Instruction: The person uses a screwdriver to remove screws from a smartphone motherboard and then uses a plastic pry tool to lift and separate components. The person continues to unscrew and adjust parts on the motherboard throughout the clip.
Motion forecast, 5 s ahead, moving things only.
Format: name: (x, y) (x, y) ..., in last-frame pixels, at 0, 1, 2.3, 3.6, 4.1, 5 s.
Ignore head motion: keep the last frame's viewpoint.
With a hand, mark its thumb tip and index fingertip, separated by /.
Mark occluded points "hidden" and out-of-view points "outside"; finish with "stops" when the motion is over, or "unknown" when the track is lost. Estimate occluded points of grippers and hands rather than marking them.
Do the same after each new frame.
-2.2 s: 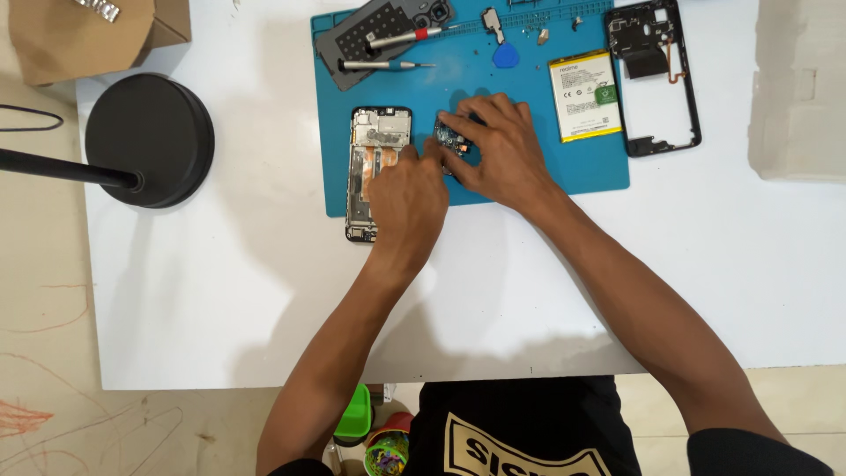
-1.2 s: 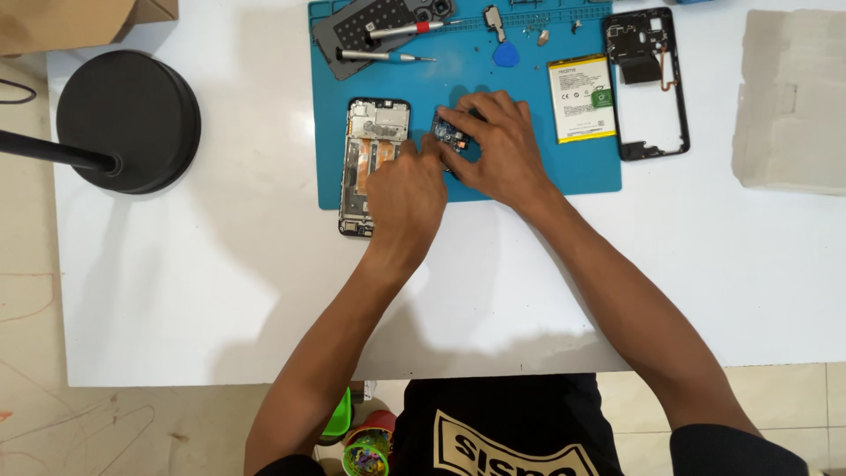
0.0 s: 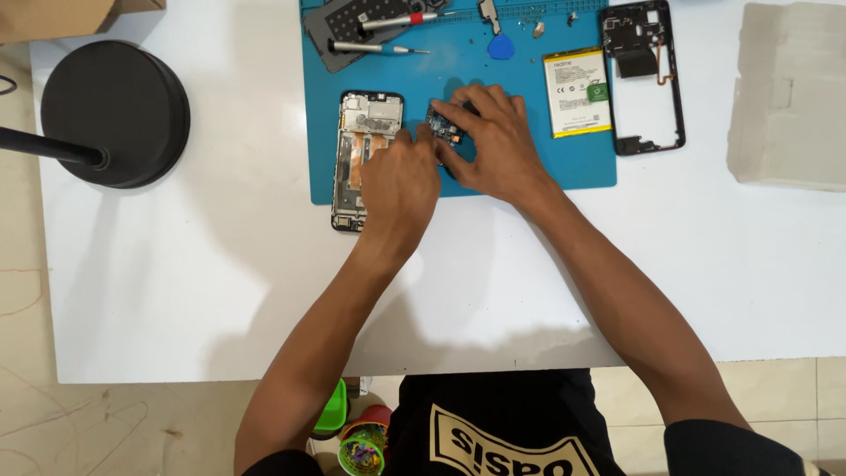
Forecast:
left hand: (425, 147)/(419, 136) (431, 138)/(425, 117) (429, 134)/(422, 110) (405, 128)/(401, 112) (412, 139)/(406, 122) (411, 135)/(401, 116)
right hand: (431, 148)/(427, 99) (426, 139)/(422, 86) (431, 148)/(424, 87) (472, 68)/(477, 89) (435, 164)/(446, 77) (433, 172)/(445, 122)

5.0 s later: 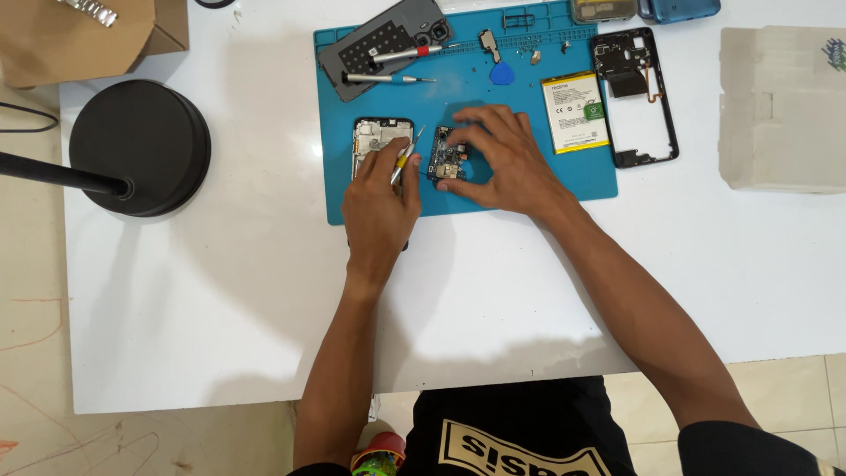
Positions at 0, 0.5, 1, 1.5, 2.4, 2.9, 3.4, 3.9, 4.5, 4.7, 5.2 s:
blue smartphone motherboard: (448, 155) (449, 154) (449, 152) (448, 147) (451, 143) (432, 150) (435, 152) stops
yellow-banded screwdriver: (403, 160) (364, 156) (360, 157) (367, 163) (376, 160) (373, 158) (373, 159) (373, 158) (371, 163) (386, 168) (383, 162)
left hand: (417, 158)/(406, 141) (389, 148)/(386, 161) (380, 160)/(379, 167) (391, 159)/(383, 173) (413, 149)/(392, 177) (422, 155)/(389, 180) (422, 156)/(391, 182) (422, 157)/(391, 181) (422, 160)/(387, 186) (429, 163)/(404, 191) (422, 159)/(416, 169)
right hand: (437, 193)/(448, 145) (441, 193)/(438, 107) (451, 176)/(445, 92) (458, 158)/(451, 82) (463, 148)/(454, 81) (444, 152)/(436, 100) (445, 146)/(440, 145) (444, 149)/(437, 147) (445, 155)/(437, 128) (437, 159)/(432, 124) (435, 158)/(427, 121)

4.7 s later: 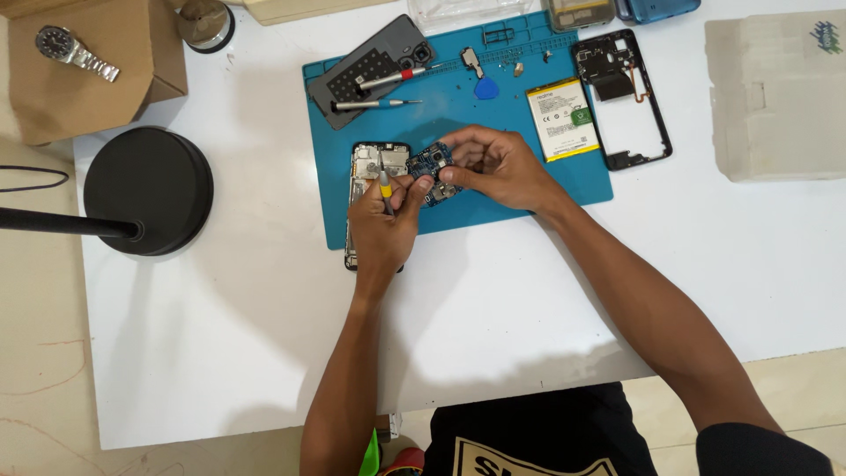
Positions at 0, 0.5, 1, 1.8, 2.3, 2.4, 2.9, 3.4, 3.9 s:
yellow-banded screwdriver: (385, 188) (382, 182) (385, 183) (394, 175) (404, 193) (404, 194) (403, 199) hidden hidden
left hand: (426, 179)/(404, 208) (419, 176)/(414, 186) (420, 179)/(408, 196) (399, 181)/(407, 187) (413, 182)/(410, 176) (410, 182)/(408, 178) (411, 188)/(409, 188) (417, 195)/(415, 188) (419, 195)/(418, 181)
right hand: (434, 174)/(426, 140) (431, 174)/(421, 138) (431, 179)/(417, 132) (436, 175)/(427, 134) (441, 171)/(434, 125) (440, 169)/(429, 134) (447, 171)/(428, 142) (431, 189)/(429, 155) (427, 186)/(424, 152)

